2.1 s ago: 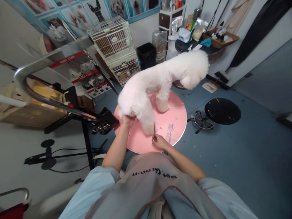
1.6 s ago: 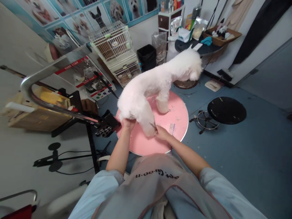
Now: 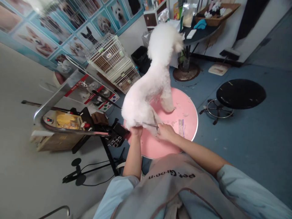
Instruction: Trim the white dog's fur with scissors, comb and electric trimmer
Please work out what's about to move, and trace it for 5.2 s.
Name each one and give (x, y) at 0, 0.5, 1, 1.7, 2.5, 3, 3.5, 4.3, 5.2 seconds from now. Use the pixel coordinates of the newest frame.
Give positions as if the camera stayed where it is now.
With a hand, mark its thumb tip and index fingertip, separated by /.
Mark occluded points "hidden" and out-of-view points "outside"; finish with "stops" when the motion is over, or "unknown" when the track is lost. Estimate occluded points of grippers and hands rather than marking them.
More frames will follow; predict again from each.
silver grooming scissors: (154, 126) (154, 132) (152, 128) (151, 126) (154, 124) (150, 124) (150, 122) (152, 119) (158, 120)
right hand: (160, 133)/(160, 129) (155, 138)/(158, 135) (154, 137)/(155, 132) (153, 136)/(155, 130) (158, 132)/(156, 128) (159, 132)/(157, 130) (158, 132)/(157, 129) (155, 130)/(156, 127) (165, 131)/(163, 129)

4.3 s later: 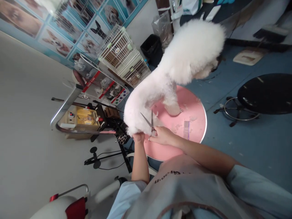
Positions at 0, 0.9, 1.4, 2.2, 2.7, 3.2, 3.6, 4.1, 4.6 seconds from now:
silver grooming scissors: (151, 126) (158, 126) (160, 125) (168, 131) (172, 136) (174, 140) (175, 142) (174, 145) (174, 142)
right hand: (153, 138)/(155, 134) (164, 139)/(163, 136) (166, 136)/(162, 134) (175, 139)/(170, 138) (179, 144)/(173, 142) (181, 148)/(176, 147) (180, 152)/(176, 149) (179, 156)/(175, 152) (178, 152)/(175, 148)

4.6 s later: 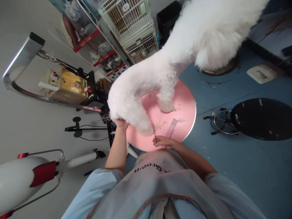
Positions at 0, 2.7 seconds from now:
silver grooming scissors: (155, 137) (147, 123)
left hand: (114, 112)/(121, 105) (123, 109)/(127, 106)
right hand: (156, 147)/(154, 142) (148, 134)/(145, 131)

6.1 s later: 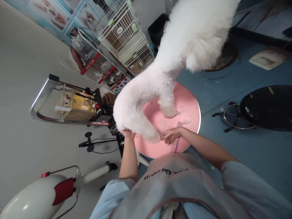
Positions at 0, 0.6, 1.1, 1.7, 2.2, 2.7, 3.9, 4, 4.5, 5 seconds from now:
silver grooming scissors: (162, 135) (165, 138) (165, 145) (159, 149) (153, 147) (153, 148) (164, 147) (166, 146) (166, 140) (164, 144)
right hand: (166, 141)/(162, 141) (171, 147)/(167, 146) (168, 154)/(164, 152) (156, 161)/(155, 155) (146, 156)/(147, 150) (146, 156)/(147, 150) (168, 158)/(162, 155) (169, 156)/(164, 154) (171, 148)/(166, 149) (167, 156)/(163, 154)

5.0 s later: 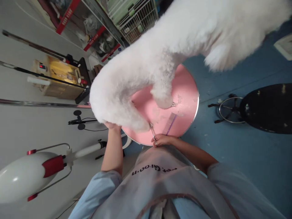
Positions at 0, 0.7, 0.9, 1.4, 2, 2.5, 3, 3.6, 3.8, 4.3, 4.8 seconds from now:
silver grooming scissors: (153, 134) (150, 137) (149, 136) (156, 138) (157, 134) (173, 133) (153, 138) (129, 143) (133, 143) (134, 146) (140, 148)
purple metal comb: (170, 124) (170, 124) (170, 124) (170, 124) (162, 120) (165, 119) (149, 125) (123, 135) (126, 137) (124, 143) (127, 151)
left hand: (100, 114)/(109, 103) (102, 113)/(112, 103) (102, 112)/(113, 102) (106, 110)/(114, 102) (107, 107)/(114, 102) (109, 109)/(115, 104) (111, 109)/(115, 106) (119, 109)/(122, 105) stops
right hand: (155, 146)/(151, 142) (148, 148)/(147, 143) (145, 148)/(145, 143) (151, 142)/(153, 138) (163, 136)/(162, 133) (163, 131)/(165, 133) unknown

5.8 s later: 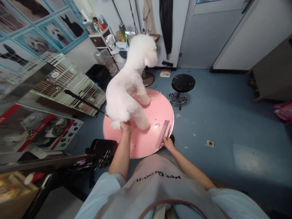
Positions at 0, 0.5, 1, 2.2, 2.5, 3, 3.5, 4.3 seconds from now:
silver grooming scissors: (167, 135) (145, 136) (147, 132) (145, 121) (143, 120) (140, 117) stops
right hand: (162, 137)/(164, 141) (143, 144)/(144, 141) (146, 140)/(146, 137) (149, 124)/(149, 123) (149, 122)/(148, 121) (147, 120)/(147, 119) (147, 120)/(146, 119) (146, 118)/(145, 117)

